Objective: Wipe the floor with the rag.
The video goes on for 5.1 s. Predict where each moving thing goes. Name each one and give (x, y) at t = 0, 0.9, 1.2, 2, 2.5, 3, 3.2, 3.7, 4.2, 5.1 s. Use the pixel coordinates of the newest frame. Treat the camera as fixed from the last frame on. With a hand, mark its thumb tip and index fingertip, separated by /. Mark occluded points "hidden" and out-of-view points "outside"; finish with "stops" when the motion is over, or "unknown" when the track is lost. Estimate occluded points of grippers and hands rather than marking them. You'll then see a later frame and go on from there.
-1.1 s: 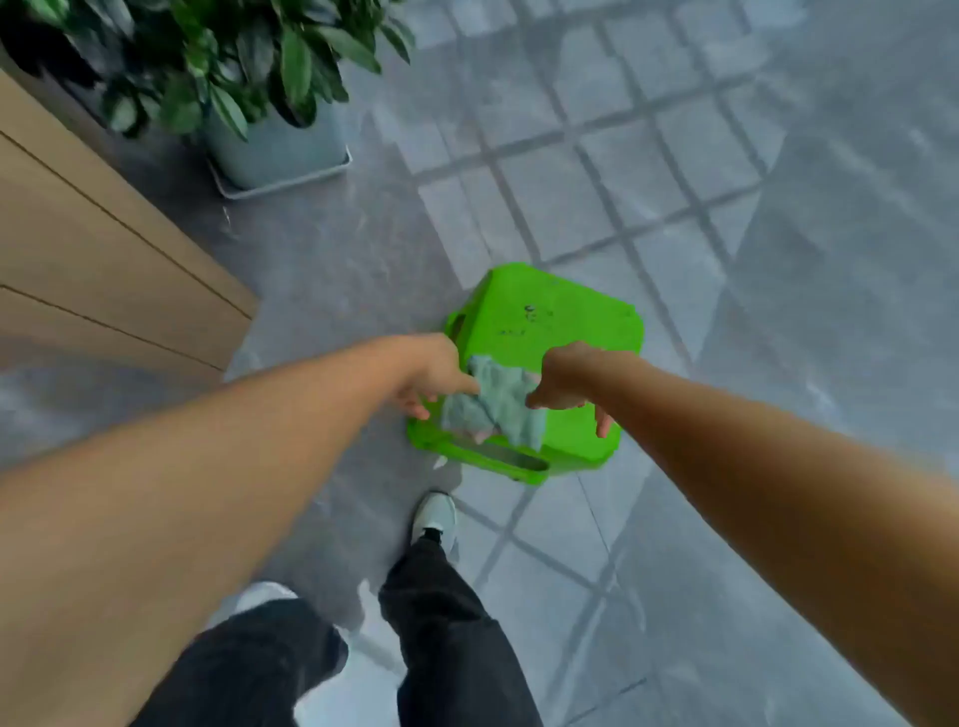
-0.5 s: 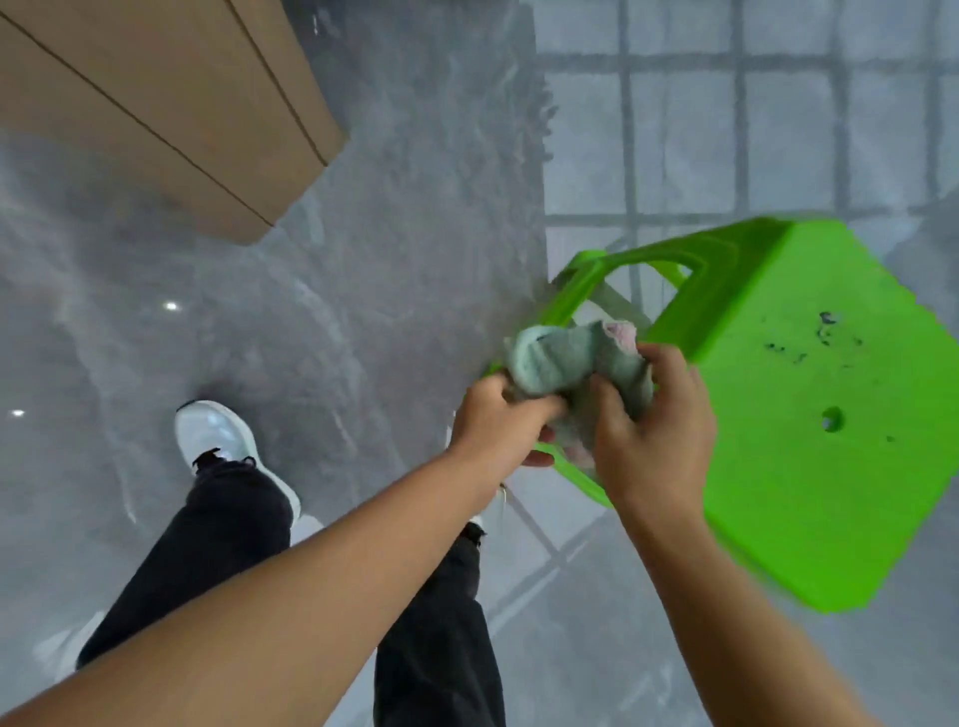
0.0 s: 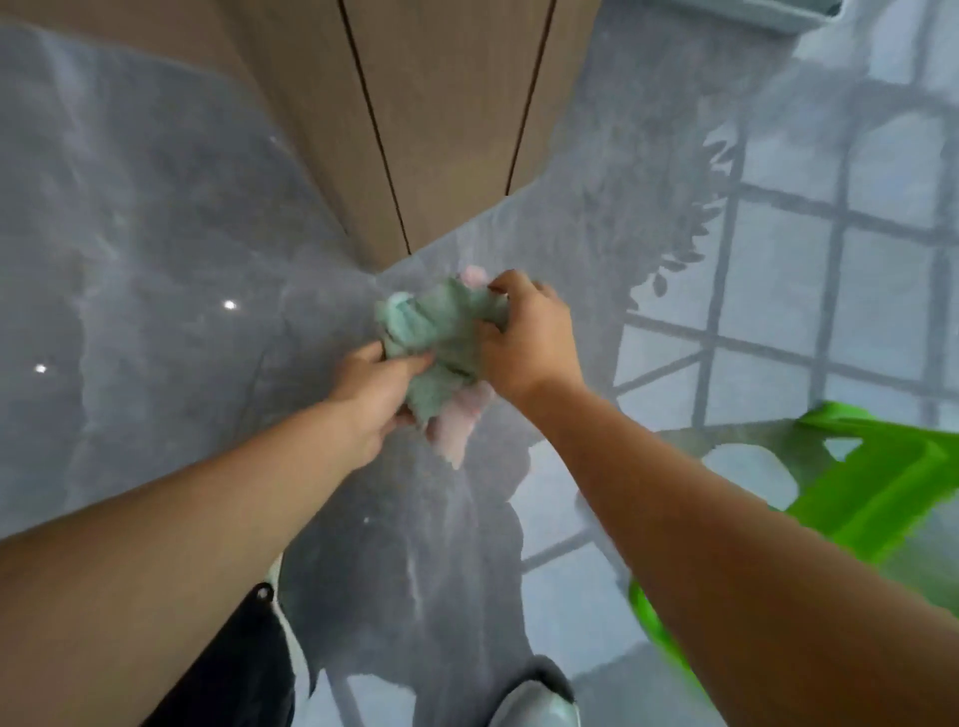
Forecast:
green and pink rag: (444, 352) (546, 254) (404, 332) (401, 353) (443, 306) (302, 301) (222, 161) (274, 257) (304, 291) (400, 364)
left hand: (438, 359)/(438, 353) (345, 399)/(237, 338) (345, 396)/(244, 335) (347, 396)/(245, 337) (345, 388)/(239, 338) (218, 300)/(184, 265) (213, 300)/(180, 268) (216, 300)/(177, 263) (215, 300)/(177, 263) (372, 344)/(347, 341)
right hand: (495, 322)/(495, 293) (529, 250)/(546, 204) (390, 378)/(369, 318) (406, 397)/(363, 347) (400, 343)/(409, 272) (282, 328)/(262, 269) (186, 176)/(178, 116) (248, 271)/(240, 206) (295, 316)/(277, 257) (406, 356)/(370, 316)

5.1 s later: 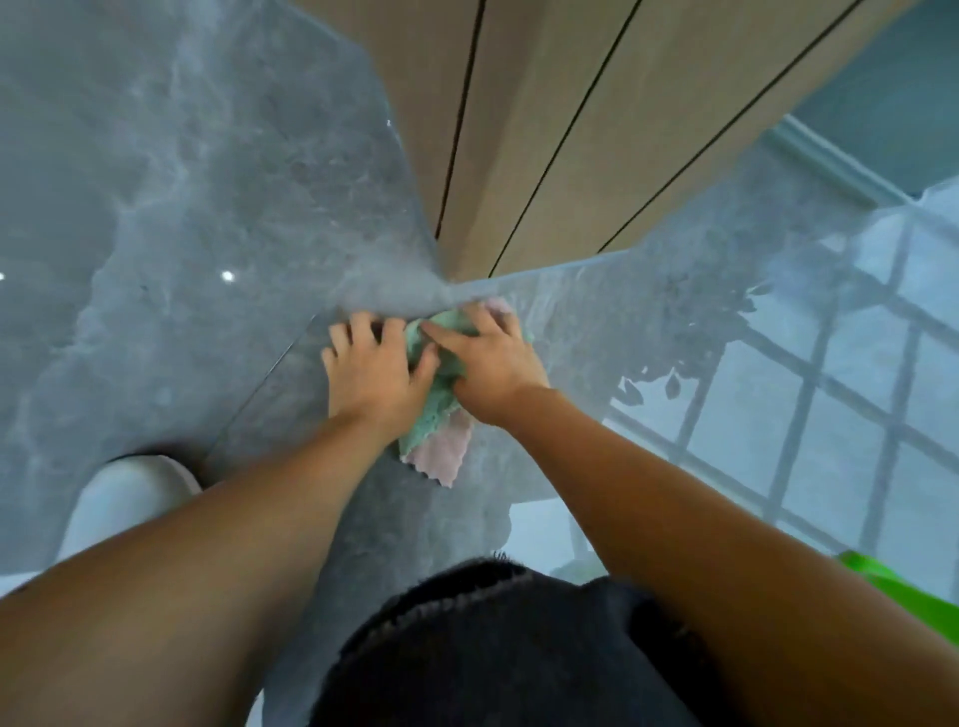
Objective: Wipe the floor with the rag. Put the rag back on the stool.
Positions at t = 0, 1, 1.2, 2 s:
green and pink rag: (447, 384) (785, 581) outside hidden
left hand: (428, 353)/(397, 342) (796, 531)/(772, 548) outside unknown
right hand: (457, 377)/(432, 324) (823, 615)/(840, 579) outside unknown

